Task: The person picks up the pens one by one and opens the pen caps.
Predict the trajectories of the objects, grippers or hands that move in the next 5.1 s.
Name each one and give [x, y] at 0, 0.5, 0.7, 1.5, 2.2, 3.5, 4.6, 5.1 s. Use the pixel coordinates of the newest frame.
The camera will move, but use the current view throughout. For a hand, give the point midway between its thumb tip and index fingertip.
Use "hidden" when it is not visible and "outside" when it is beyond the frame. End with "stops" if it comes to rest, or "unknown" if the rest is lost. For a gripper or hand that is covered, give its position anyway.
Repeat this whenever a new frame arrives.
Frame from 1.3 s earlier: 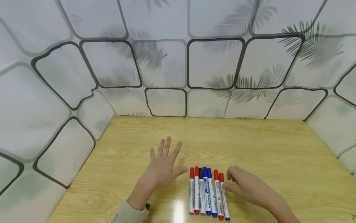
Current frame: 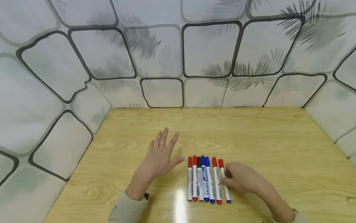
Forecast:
white marker with blue end: [226, 186] [234, 176] [233, 171] [221, 150] [218, 145] [214, 151] [212, 152] [233, 144]
small red marker cap: [221, 163] [221, 158] [220, 153] [203, 140] [201, 144] [196, 146] [193, 147] [151, 129]
right hand: [223, 180] [229, 172] [228, 167] [215, 149] [216, 147] [212, 152] [211, 153] [234, 147]

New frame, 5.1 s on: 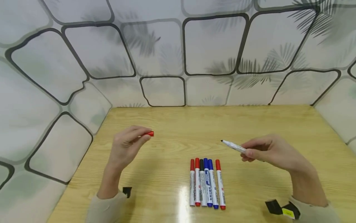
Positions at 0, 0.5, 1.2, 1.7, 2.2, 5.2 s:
white marker with blue end: [238, 148] [235, 144] [251, 133] [270, 126] [282, 126] hidden
small red marker cap: [150, 134] [157, 129] [152, 128] [150, 126] [148, 128] [142, 130]
left hand: [153, 133] [159, 129] [154, 128] [151, 128] [149, 123] [143, 126]
right hand: [239, 152] [237, 144] [250, 132] [267, 125] [278, 124] unknown

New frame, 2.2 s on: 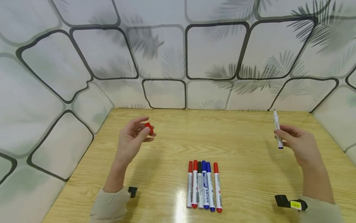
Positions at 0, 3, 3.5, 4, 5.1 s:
white marker with blue end: [278, 130] hidden hidden [287, 141] [286, 141]
small red marker cap: [149, 128] [143, 131] [141, 130] stops
left hand: [150, 124] [144, 126] [141, 126] stops

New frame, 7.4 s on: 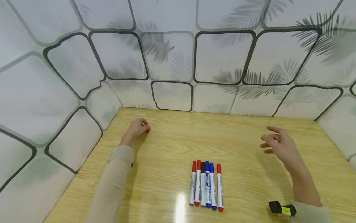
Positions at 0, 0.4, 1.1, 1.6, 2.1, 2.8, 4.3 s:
white marker with red end: [220, 192] [220, 192] [220, 192] [220, 192] [220, 192] [220, 192] [232, 181]
red marker cap: [219, 168] [219, 168] [219, 168] [219, 168] [219, 168] [219, 168] [220, 158]
left hand: [149, 125] [146, 119] [157, 119] [163, 122] [166, 123] stops
right hand: [265, 131] [259, 132] [242, 140] [223, 155] [217, 170] [215, 176] [222, 171]

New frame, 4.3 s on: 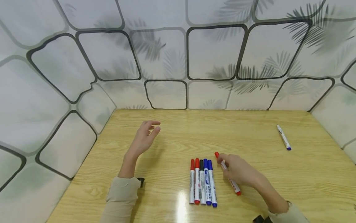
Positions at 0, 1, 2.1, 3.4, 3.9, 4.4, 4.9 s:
white marker with red end: [230, 177] [231, 162] [223, 158] [216, 157] stops
red marker cap: [218, 155] [215, 142] [203, 142] [196, 146] [196, 148] [197, 149] [198, 151]
left hand: [161, 125] [167, 129] [194, 141] [195, 147] [198, 151] stops
right hand: [220, 168] [223, 149] [214, 150] [210, 156] [213, 152] [212, 154] [212, 156]

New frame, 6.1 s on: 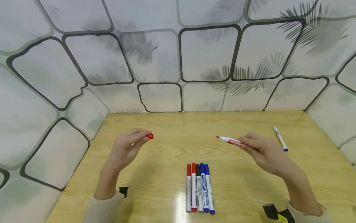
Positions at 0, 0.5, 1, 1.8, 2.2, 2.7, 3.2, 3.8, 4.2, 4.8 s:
white marker with red end: [234, 142] [235, 138] [252, 130] [271, 130] [278, 129] [284, 133] [283, 136] [279, 138] [278, 139] [277, 141]
red marker cap: [150, 136] [155, 133] [150, 130] [144, 127] [140, 127] stops
left hand: [154, 136] [158, 133] [154, 131] [146, 128] [144, 127] stops
right hand: [233, 147] [236, 141] [251, 133] [268, 127] [275, 127] [279, 130] [281, 134] [277, 136] [276, 138] [276, 140]

